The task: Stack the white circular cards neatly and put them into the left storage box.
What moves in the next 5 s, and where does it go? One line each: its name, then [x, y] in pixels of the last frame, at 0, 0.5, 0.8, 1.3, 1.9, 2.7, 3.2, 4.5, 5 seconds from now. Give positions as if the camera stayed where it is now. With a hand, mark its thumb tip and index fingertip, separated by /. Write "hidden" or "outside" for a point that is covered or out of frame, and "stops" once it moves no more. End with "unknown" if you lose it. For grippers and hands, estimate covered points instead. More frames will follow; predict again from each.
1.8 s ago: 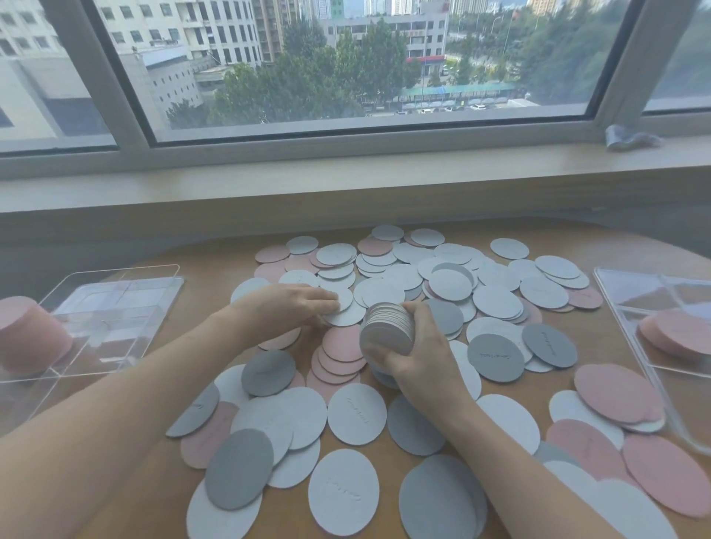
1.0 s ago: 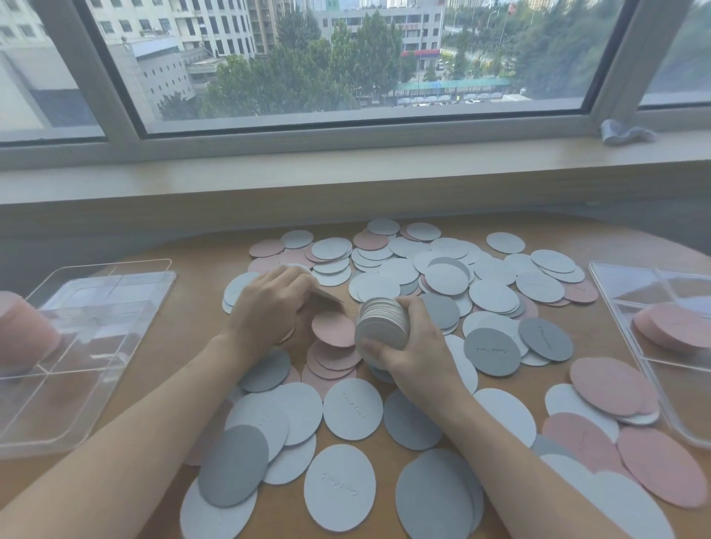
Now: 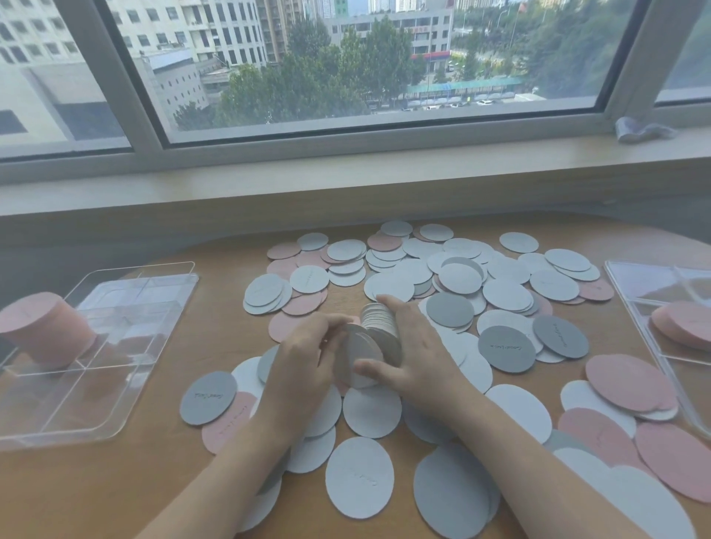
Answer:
stack of white circular cards: [380, 331] [373, 342] [378, 343] [346, 325] [328, 323] [329, 325] [344, 333] [382, 361] [380, 363]
white circular card with lettering: [359, 478] [359, 478] [359, 478] [359, 478] [359, 477] [372, 412] [416, 329] hidden hidden
left hand: [340, 331]/[352, 319] [386, 357]/[361, 293] [360, 367]/[367, 301] [340, 340]/[331, 296] [321, 338]/[310, 296] [323, 337]/[313, 297] [338, 346]/[336, 302] [307, 448]/[330, 377] [303, 411]/[313, 373]
right hand: [354, 356]/[376, 295] [367, 362]/[366, 303] [384, 370]/[373, 309] [386, 350]/[383, 311] [362, 491]/[331, 419] [376, 408]/[364, 373] [423, 331]/[414, 312] [371, 388]/[368, 323] [369, 388]/[368, 324]

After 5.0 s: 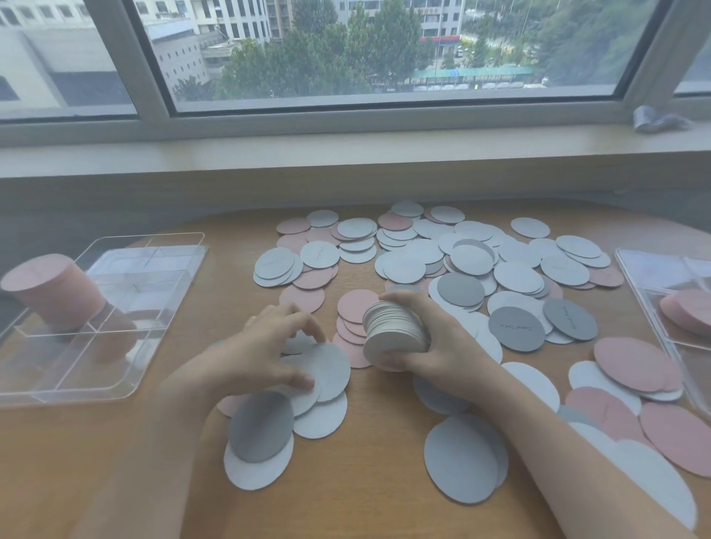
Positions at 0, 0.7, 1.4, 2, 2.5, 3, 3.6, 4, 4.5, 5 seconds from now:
white circular card: [291, 383] [358, 345] hidden hidden hidden hidden hidden hidden hidden hidden
white circular card: [324, 371] [324, 371] [307, 379] [307, 374] [370, 359] hidden hidden hidden hidden hidden
white circular card: [319, 412] [319, 412] [319, 412] [319, 412] [319, 412] [319, 412] [316, 405] [348, 351] hidden hidden
left hand: [316, 380]/[326, 343] [357, 344]/[341, 332] [320, 374]/[340, 350] [316, 368]/[319, 345] [362, 351]/[346, 339] [382, 356]/[353, 342] [325, 412]/[340, 382] [361, 351]/[338, 338] [393, 356]/[368, 280] [381, 348]/[373, 290]
right hand: [382, 359]/[383, 297] [378, 341]/[382, 291] [375, 362]/[381, 293] [372, 361]/[380, 292] [374, 347]/[380, 288] [368, 372]/[376, 289] [372, 369]/[376, 293] [371, 360]/[377, 290] [371, 379]/[378, 285] [367, 372]/[385, 282]

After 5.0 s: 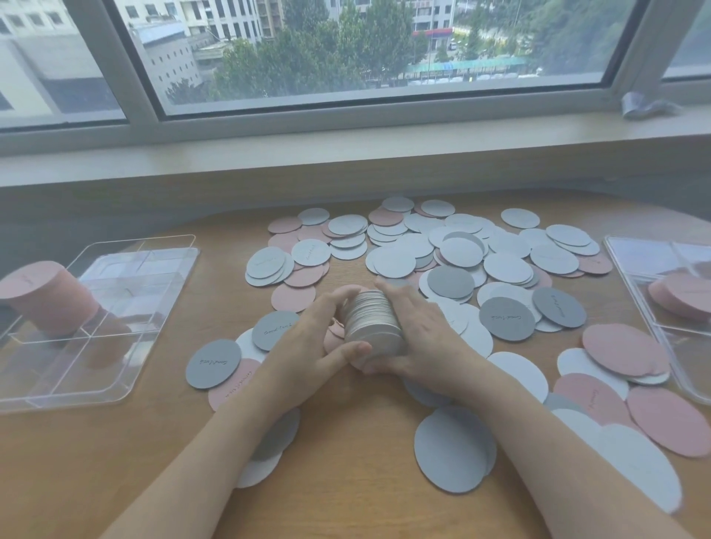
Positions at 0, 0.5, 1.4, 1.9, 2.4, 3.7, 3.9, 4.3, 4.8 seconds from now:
stack of white circular cards: [372, 326] [375, 329] [364, 335] [366, 337] [374, 340] [374, 341] [378, 347] stops
white circular card: [447, 316] [447, 316] [435, 320] [419, 295] [380, 309] hidden hidden hidden hidden
white circular card: [472, 338] [472, 338] [472, 338] [472, 338] hidden [451, 327] [431, 310] hidden hidden
left hand: [369, 341]/[361, 285] [381, 350]/[371, 280] [360, 346]/[365, 291] [365, 348]/[365, 290] [373, 353]/[367, 292] [374, 359]/[363, 304] [375, 366]/[366, 310] [388, 366]/[375, 298] [380, 369]/[374, 305]
right hand: [357, 365]/[373, 276] [358, 365]/[373, 276] [405, 329]/[414, 301] [443, 287]/[432, 285] [390, 317]/[370, 298] [435, 327]/[457, 301] [421, 309]/[423, 285] [375, 348]/[369, 286] [434, 292]/[440, 262]

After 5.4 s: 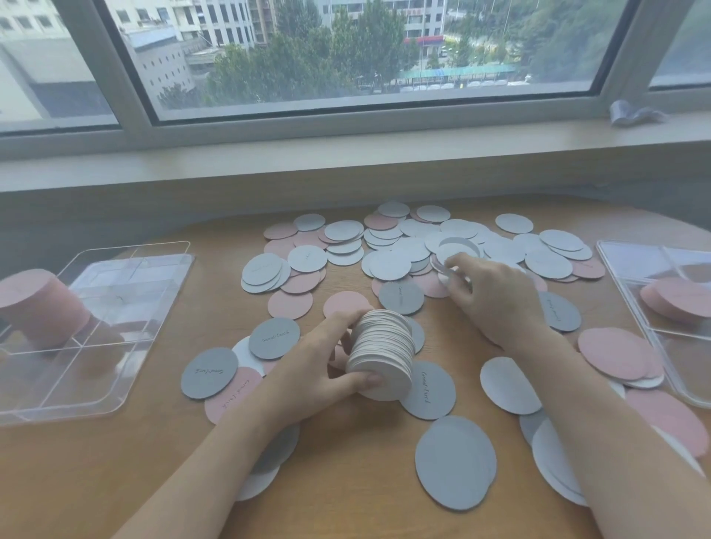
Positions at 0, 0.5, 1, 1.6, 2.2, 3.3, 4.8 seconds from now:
stack of white circular cards: [381, 355] [380, 354] [380, 354] [378, 350] [381, 352] [385, 330] [379, 337]
white circular card: [447, 270] [449, 286] [408, 302] hidden hidden hidden hidden
white circular card: [250, 353] [250, 353] [250, 353] [250, 353] [244, 351] [352, 360] hidden
gray circular card with lettering: [274, 338] [274, 338] [274, 338] [274, 338] [273, 340] [298, 301] [298, 301]
left hand: [381, 376]/[373, 310] [380, 376]/[372, 311] [380, 377]/[368, 309] [373, 378]/[364, 323] [264, 355]/[256, 329] [356, 364]/[343, 339] [281, 274]/[282, 255]
right hand: [453, 275]/[450, 266] [463, 290]/[453, 270] [416, 295]/[417, 281] [368, 391]/[354, 297] [372, 381]/[357, 303] [373, 368]/[369, 280] [378, 367]/[368, 293]

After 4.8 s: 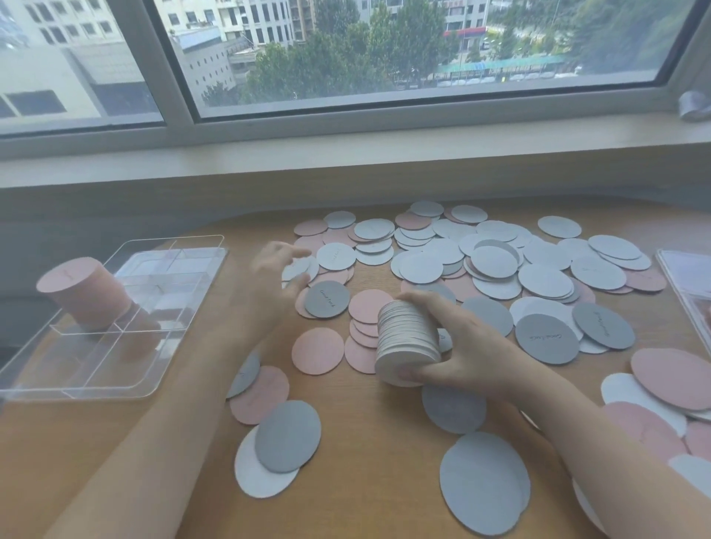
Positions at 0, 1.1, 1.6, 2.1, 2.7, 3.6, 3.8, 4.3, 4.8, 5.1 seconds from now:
stack of white circular cards: [408, 343] [404, 341] [407, 343] [403, 344] [400, 342] [403, 342] [407, 347] [393, 352] stops
thin bunch of white circular cards: [297, 268] [332, 322] [366, 383] [392, 377] hidden hidden hidden hidden hidden hidden
left hand: [310, 273]/[311, 253] [294, 311]/[323, 309] [328, 356]/[358, 355] [357, 359]/[369, 322] [426, 354]/[378, 276] [419, 366]/[390, 290] [424, 371]/[405, 295] [408, 383]/[394, 301] stops
right hand: [405, 375]/[397, 297] [399, 381]/[396, 293] [397, 377]/[398, 289] [389, 396]/[395, 284] [382, 386]/[391, 280] [387, 399]/[390, 289] [387, 400]/[386, 301] [421, 306]/[414, 281] [420, 272]/[409, 247] [417, 262]/[416, 239]

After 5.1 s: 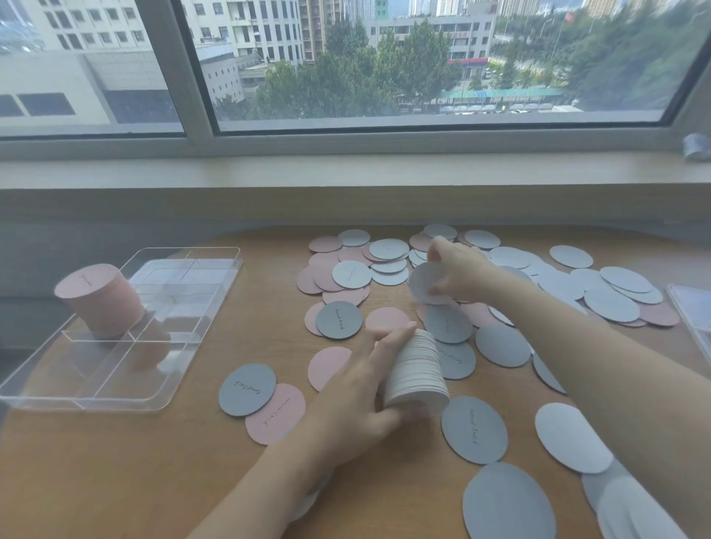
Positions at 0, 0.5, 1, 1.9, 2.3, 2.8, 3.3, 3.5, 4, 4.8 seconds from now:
thin bunch of white circular cards: [429, 282] [418, 330] hidden hidden hidden hidden hidden hidden hidden hidden
thin bunch of white circular cards: [388, 249] [388, 249] [388, 249] [392, 248] [386, 251] [376, 244] [340, 257] [315, 259] [357, 356] hidden
pink circular card: hidden hidden hidden hidden hidden [375, 261] [361, 264] [346, 269] [347, 292] [347, 292]
left hand: [431, 407]/[419, 324] [434, 414]/[390, 308] [434, 406]/[402, 318] [397, 246]/[396, 225] [404, 263]/[399, 240] [389, 235]/[380, 231] [336, 247]/[328, 248] [311, 247]/[301, 250] [344, 336]/[338, 338] [411, 390]/[393, 318]
right hand: [434, 285]/[434, 262] [436, 315]/[421, 326] [416, 410]/[405, 311] [421, 405]/[410, 319] [420, 402]/[409, 318] [421, 405]/[410, 319] [419, 405]/[409, 321] [417, 408]/[407, 320] [409, 396]/[418, 319] [407, 384]/[410, 302]

